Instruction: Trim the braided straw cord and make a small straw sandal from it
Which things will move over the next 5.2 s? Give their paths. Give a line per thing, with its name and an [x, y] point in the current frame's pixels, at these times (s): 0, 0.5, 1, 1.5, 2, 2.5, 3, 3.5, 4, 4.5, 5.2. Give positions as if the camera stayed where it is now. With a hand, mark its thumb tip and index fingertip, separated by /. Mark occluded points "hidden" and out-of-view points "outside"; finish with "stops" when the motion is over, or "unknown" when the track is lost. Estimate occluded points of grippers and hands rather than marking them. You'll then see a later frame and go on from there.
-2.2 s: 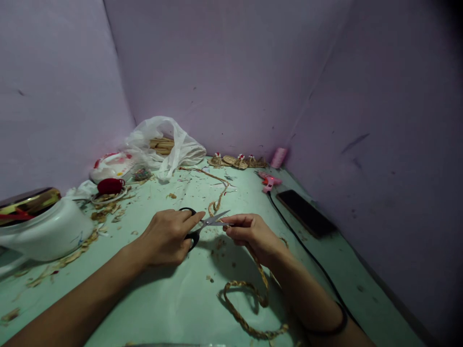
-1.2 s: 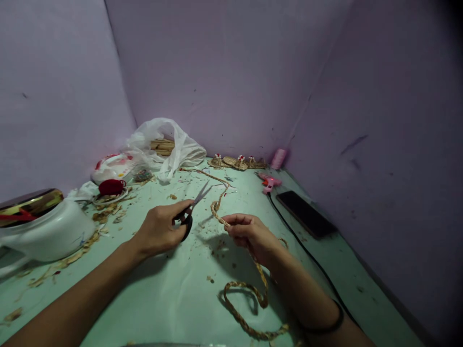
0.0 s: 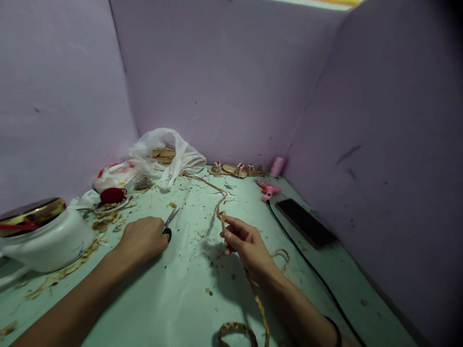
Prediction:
black-handled scissors: [168, 223] [169, 217] [175, 206] [188, 212] [199, 231] [201, 232] [201, 233] [201, 233] [197, 221] [205, 234] [201, 238]
braided straw cord: [243, 266] [243, 260] [249, 262] [249, 267] [253, 272] [253, 279] [253, 277] [252, 279] [250, 278] [250, 285] [248, 284]
left hand: [167, 232]/[158, 239] [164, 226]/[170, 216] [180, 213]/[175, 205] [185, 219]/[191, 212] [185, 244]/[199, 224] [185, 242]/[200, 225] [185, 244]/[202, 229] [183, 244]/[201, 225] [185, 238]/[197, 218] [186, 250]/[208, 223] [180, 247]/[205, 231]
right hand: [222, 233]/[218, 218] [226, 233]/[220, 218] [227, 223]/[226, 217] [226, 229]/[223, 211] [230, 234]/[222, 221] [230, 235]/[220, 226] [229, 234]/[221, 226] [227, 239]/[217, 230] [220, 234]/[218, 234] [217, 242]/[210, 234] [215, 249]/[209, 243]

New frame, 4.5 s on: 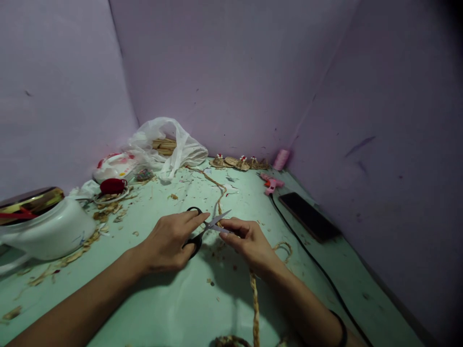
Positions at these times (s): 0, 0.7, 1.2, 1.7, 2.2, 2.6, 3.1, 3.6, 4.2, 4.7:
black-handled scissors: [207, 226] [203, 229] [194, 216] [198, 207] [174, 184] [178, 186] [183, 187] [190, 192] [199, 196] [188, 193]
braided straw cord: [252, 277] [251, 276] [252, 273] [250, 284] [206, 251] [207, 249] [210, 249] [211, 248] [230, 275] [237, 280]
left hand: [187, 242]/[209, 215] [182, 238]/[207, 222] [180, 231]/[201, 212] [204, 213]/[206, 209] [188, 195]/[181, 183] [193, 195]/[183, 183] [196, 200]/[187, 188] [201, 206]/[195, 194] [207, 210]/[203, 195] [205, 202]/[195, 192]
right hand: [219, 234]/[212, 226] [217, 241]/[211, 234] [220, 233]/[217, 225] [212, 249]/[203, 227] [208, 263]/[203, 249] [205, 258]/[205, 240] [209, 262]/[202, 239] [210, 261]/[207, 240] [206, 249]/[203, 241] [211, 249]/[209, 240]

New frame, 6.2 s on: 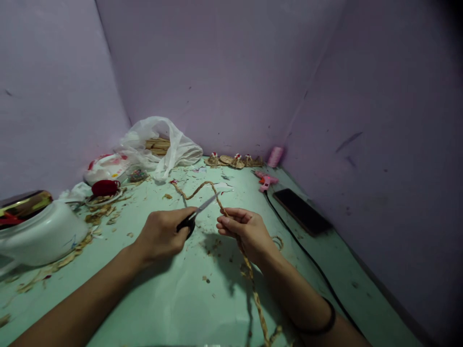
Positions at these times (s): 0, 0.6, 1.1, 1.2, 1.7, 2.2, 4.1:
black-handled scissors: hidden [198, 214] [192, 208] [194, 210] [187, 205] [135, 198] [123, 204]
braided straw cord: [247, 263] [268, 272] [265, 271] [263, 272] [259, 273] [257, 265] [226, 258]
right hand: [220, 218]/[224, 211] [222, 224]/[214, 212] [222, 221]/[215, 211] [222, 219]/[216, 211] [219, 220]/[216, 214] [221, 217]/[218, 212] [195, 224]/[195, 221]

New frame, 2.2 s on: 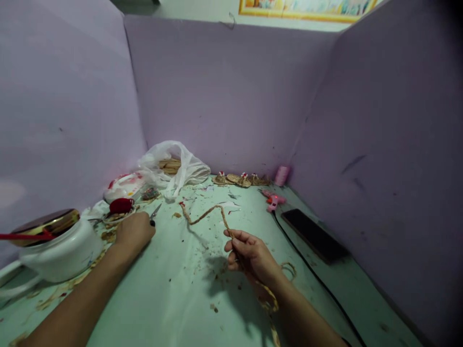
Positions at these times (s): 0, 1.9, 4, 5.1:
black-handled scissors: [152, 217] [142, 223] [156, 217] [206, 227]
braided straw cord: [268, 293] [236, 283] [240, 288] [247, 283]
right hand: [230, 239]/[227, 233] [205, 245]/[205, 241] [227, 220]/[224, 216] [224, 229]/[219, 227]

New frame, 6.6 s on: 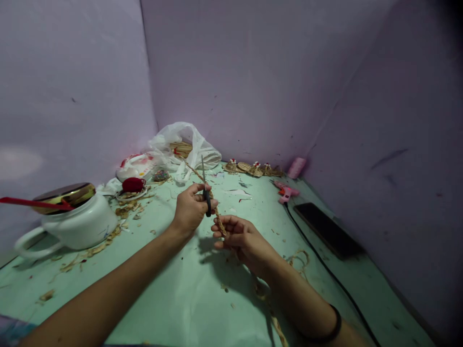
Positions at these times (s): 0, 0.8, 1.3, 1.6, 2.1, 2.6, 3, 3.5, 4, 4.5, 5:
black-handled scissors: [205, 190] [204, 190] [213, 196] [219, 213] [216, 215] [217, 217] [199, 195] [188, 187] [210, 200] [195, 189] [198, 191]
braided straw cord: [255, 280] [256, 283] [257, 287] [259, 283] [258, 279] [257, 276] [250, 268] [246, 260] [235, 314] [238, 315] [239, 315]
left hand: [221, 202]/[211, 190] [221, 201]/[209, 191] [224, 205]/[217, 199] [208, 226]/[220, 207] [203, 225]/[219, 208] [205, 226]/[221, 219] [210, 200]/[206, 195] [201, 194]/[193, 184] [222, 214]/[214, 200] [208, 198]/[200, 188] [212, 202]/[204, 190]
right hand: [223, 244]/[219, 223] [217, 232]/[219, 227] [226, 220]/[226, 220] [234, 215]/[233, 212] [234, 217]/[231, 211] [236, 214]/[234, 211] [226, 222]/[222, 205] [220, 235]/[213, 221] [219, 235]/[220, 226] [217, 240]/[219, 233] [219, 240]/[216, 225]

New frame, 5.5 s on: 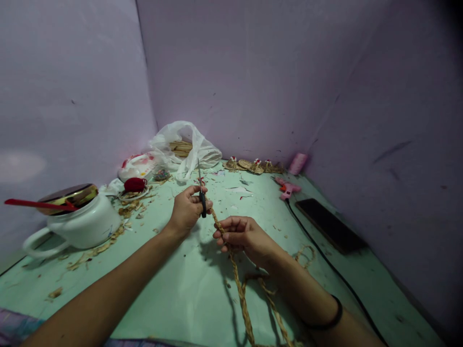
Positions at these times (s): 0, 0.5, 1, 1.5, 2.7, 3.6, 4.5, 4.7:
black-handled scissors: [202, 193] [206, 194] [219, 207] [219, 210] [220, 211] [221, 213] [220, 205] [221, 209]
braided straw cord: [244, 307] [245, 307] [257, 294] [290, 289] [281, 292] [264, 296] [270, 296] [268, 296]
left hand: [214, 203]/[206, 191] [221, 206]/[211, 195] [209, 222]/[219, 206] [206, 221]/[221, 200] [210, 224]/[222, 202] [211, 228]/[226, 208] [210, 221]/[221, 200] [210, 223]/[222, 200]
right hand: [220, 239]/[219, 228] [221, 228]/[220, 222] [238, 214]/[237, 206] [239, 215]/[232, 207] [235, 214]/[233, 208] [232, 214]/[233, 211] [236, 215]/[233, 203] [236, 217]/[232, 206]

